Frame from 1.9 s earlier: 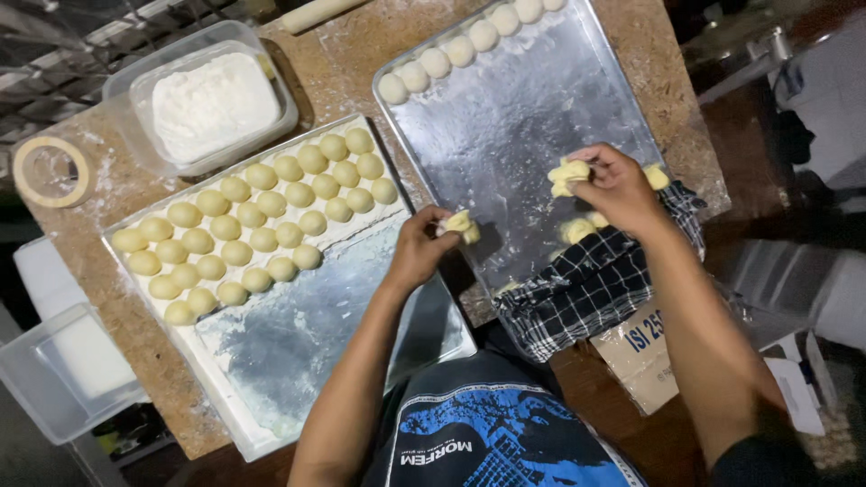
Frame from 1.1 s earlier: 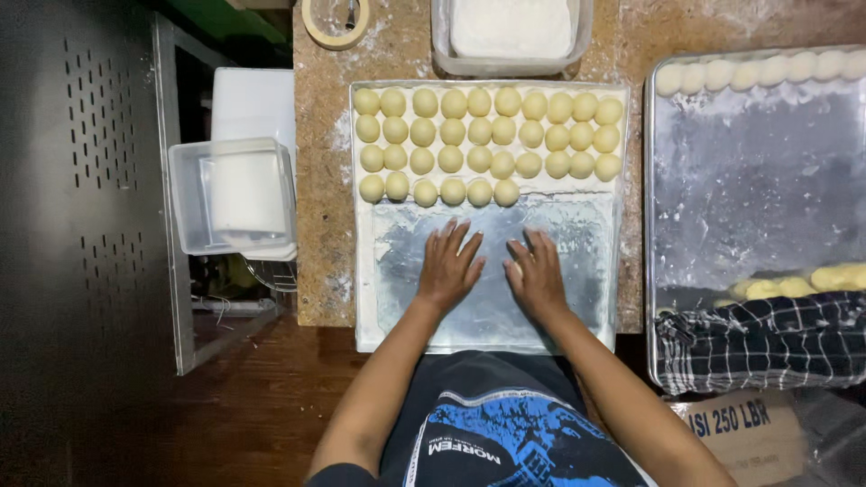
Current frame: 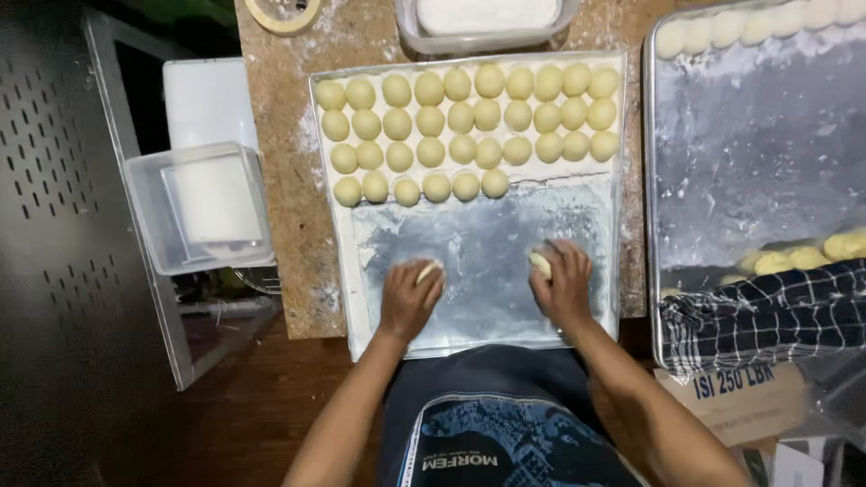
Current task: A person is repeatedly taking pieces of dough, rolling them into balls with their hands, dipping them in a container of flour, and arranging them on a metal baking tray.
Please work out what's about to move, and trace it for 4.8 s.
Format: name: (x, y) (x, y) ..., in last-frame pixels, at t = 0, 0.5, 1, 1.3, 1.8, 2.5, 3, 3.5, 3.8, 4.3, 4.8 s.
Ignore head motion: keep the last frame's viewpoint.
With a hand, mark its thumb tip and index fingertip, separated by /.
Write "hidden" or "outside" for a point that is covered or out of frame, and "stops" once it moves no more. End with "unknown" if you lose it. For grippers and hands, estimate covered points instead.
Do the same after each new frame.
left hand: (442, 278)/(440, 271) (448, 299)/(448, 293) (474, 286)/(471, 281) (445, 295)/(443, 290) (472, 286)/(469, 282) (445, 293)/(443, 291) (472, 280)/(469, 276) (472, 255)/(470, 251) (478, 279)/(475, 276) (470, 252)/(467, 250) (439, 274)/(435, 272)
right hand: (536, 268)/(537, 250) (524, 286)/(518, 281) (495, 284)/(500, 279) (525, 281)/(527, 278) (492, 286)/(496, 283) (518, 285)/(518, 284) (482, 277)/(485, 272) (484, 255)/(487, 252) (485, 277)/(488, 274) (488, 254)/(493, 252) (525, 268)/(529, 265)

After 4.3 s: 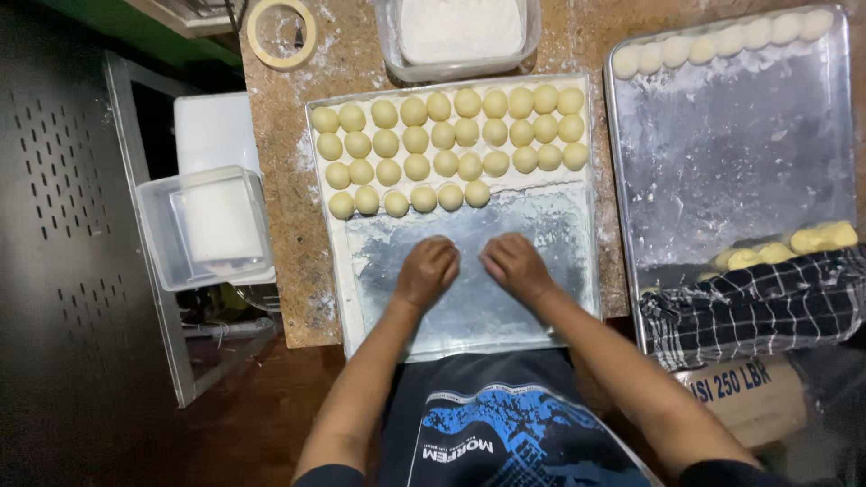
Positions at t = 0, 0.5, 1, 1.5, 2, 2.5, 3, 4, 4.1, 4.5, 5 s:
left hand: (462, 254)/(459, 253) (434, 276)/(430, 274) (449, 292)/(445, 288) (469, 271)/(466, 267) (438, 259)/(435, 259) (437, 285)/(435, 283) (481, 282)/(475, 283) (442, 289)/(444, 260) (439, 284)/(440, 266) (428, 256)/(445, 254) (462, 284)/(447, 263)
right hand: (480, 256)/(485, 255) (516, 269)/(520, 266) (505, 285)/(506, 283) (469, 273)/(471, 268) (498, 258)/(502, 252) (504, 276)/(530, 241) (507, 283)/(513, 249) (515, 277)/(515, 253) (516, 278)/(511, 250) (527, 261)/(508, 239) (511, 288)/(513, 262)

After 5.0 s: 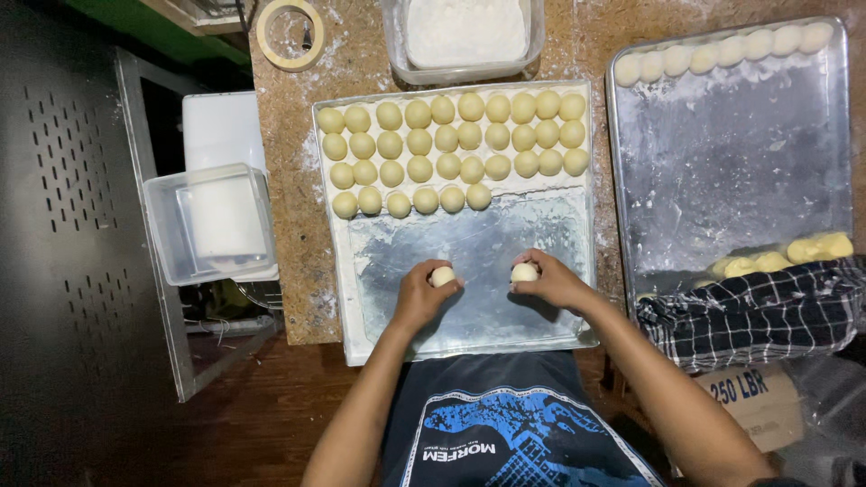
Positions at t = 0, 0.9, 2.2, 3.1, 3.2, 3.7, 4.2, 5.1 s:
small yellow dough ball: (442, 277) (446, 281) hidden hidden hidden hidden hidden (467, 23)
small yellow dough ball: (524, 275) (527, 278) (471, 49) (478, 34) (477, 32) (476, 35) (476, 36) (518, 23)
left hand: (463, 285)/(449, 265) (453, 282)/(452, 265) (451, 49)/(448, 34) (458, 51)/(458, 41) (447, 42)/(449, 28) (445, 50)/(450, 31) (441, 52)/(450, 30) (486, 25)/(480, 14)
right hand: (512, 291)/(514, 265) (519, 283)/(511, 268) (472, 56)/(471, 34) (481, 47)/(476, 25) (486, 44)/(475, 22) (477, 45)/(470, 28) (482, 49)/(474, 20) (504, 26)/(508, 3)

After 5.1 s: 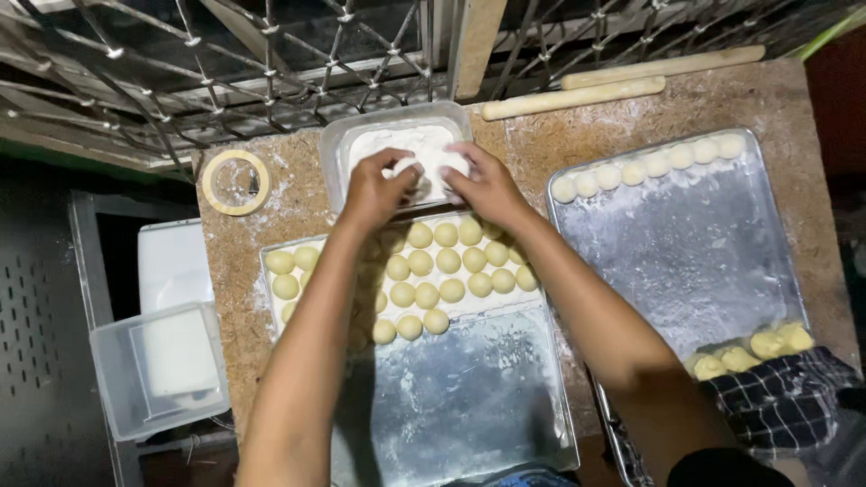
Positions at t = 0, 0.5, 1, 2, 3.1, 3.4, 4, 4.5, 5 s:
small yellow dough ball: (406, 170) (468, 399) (453, 360) (592, 220) stops
small yellow dough ball: (455, 166) (652, 258) (577, 218) (568, 223) stops
small yellow dough ball: (708, 367) (708, 367) (708, 367) (708, 367) (722, 380) (710, 374) (551, 356) (394, 419) (388, 406)
small yellow dough ball: (737, 358) (737, 358) (737, 358) (737, 358) (750, 368) (739, 362) (744, 321) (491, 398) (500, 391)
left hand: (424, 172)/(418, 159) (473, 403)/(477, 390) (466, 362)/(459, 347) (497, 370)/(492, 342) (703, 389)/(718, 362) (704, 377)/(703, 363) (543, 365)/(545, 348) (404, 436)/(396, 407) (402, 409)/(396, 398)
right hand: (440, 172)/(443, 148) (632, 261)/(653, 238) (569, 235)/(589, 208) (593, 252)/(602, 227) (734, 390)/(729, 362) (718, 376)/(735, 345) (752, 325)/(745, 303) (493, 409)/(477, 396) (496, 392)/(499, 380)

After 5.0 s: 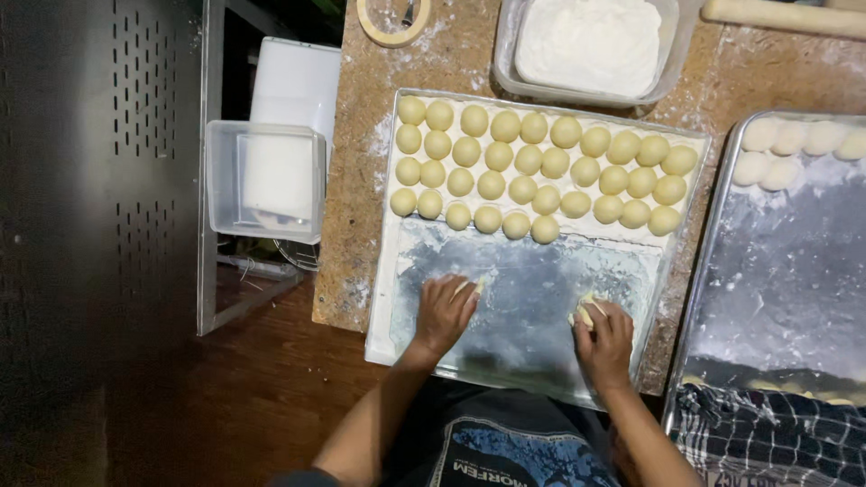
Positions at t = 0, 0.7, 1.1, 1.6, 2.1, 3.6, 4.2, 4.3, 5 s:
left hand: (479, 297)/(477, 284) (520, 311)/(518, 291) (513, 320)/(509, 305) (513, 282)/(512, 273) (477, 291)/(473, 287) (506, 279)/(502, 276) (504, 315)/(502, 313) (515, 289)/(510, 288) (528, 306)/(522, 305)
right hand: (573, 316)/(583, 305) (533, 307)/(534, 302) (530, 319)/(532, 316) (524, 300)/(531, 297) (567, 306)/(573, 303) (543, 289)/(547, 285) (542, 319)/(545, 317) (538, 294)/(541, 290) (529, 305)/(531, 302)

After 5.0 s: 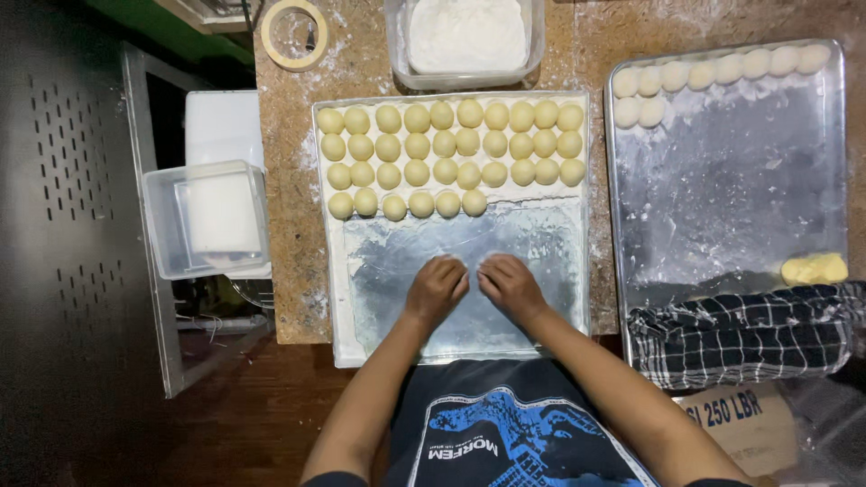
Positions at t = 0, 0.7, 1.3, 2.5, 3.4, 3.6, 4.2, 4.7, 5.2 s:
small yellow dough ball: hidden hidden hidden hidden (443, 300) (443, 295) (453, 36) hidden hidden
small yellow dough ball: hidden hidden (513, 276) (512, 273) (512, 292) (509, 281) (483, 35) (482, 52) (481, 50)
left hand: (474, 272)/(469, 273) (454, 292)/(448, 286) (431, 270)/(428, 271) (463, 299)/(456, 299) (443, 313)/(446, 294) (449, 306)/(449, 282) (459, 46)/(455, 27) (446, 47)/(448, 45) (441, 37)/(448, 38)
right hand: (476, 273)/(478, 270) (493, 289)/(496, 286) (493, 288)/(512, 258) (508, 291)/(507, 260) (504, 311)/(506, 272) (497, 297)/(497, 271) (471, 55)/(474, 33) (481, 71)/(480, 50) (482, 47)/(485, 38)

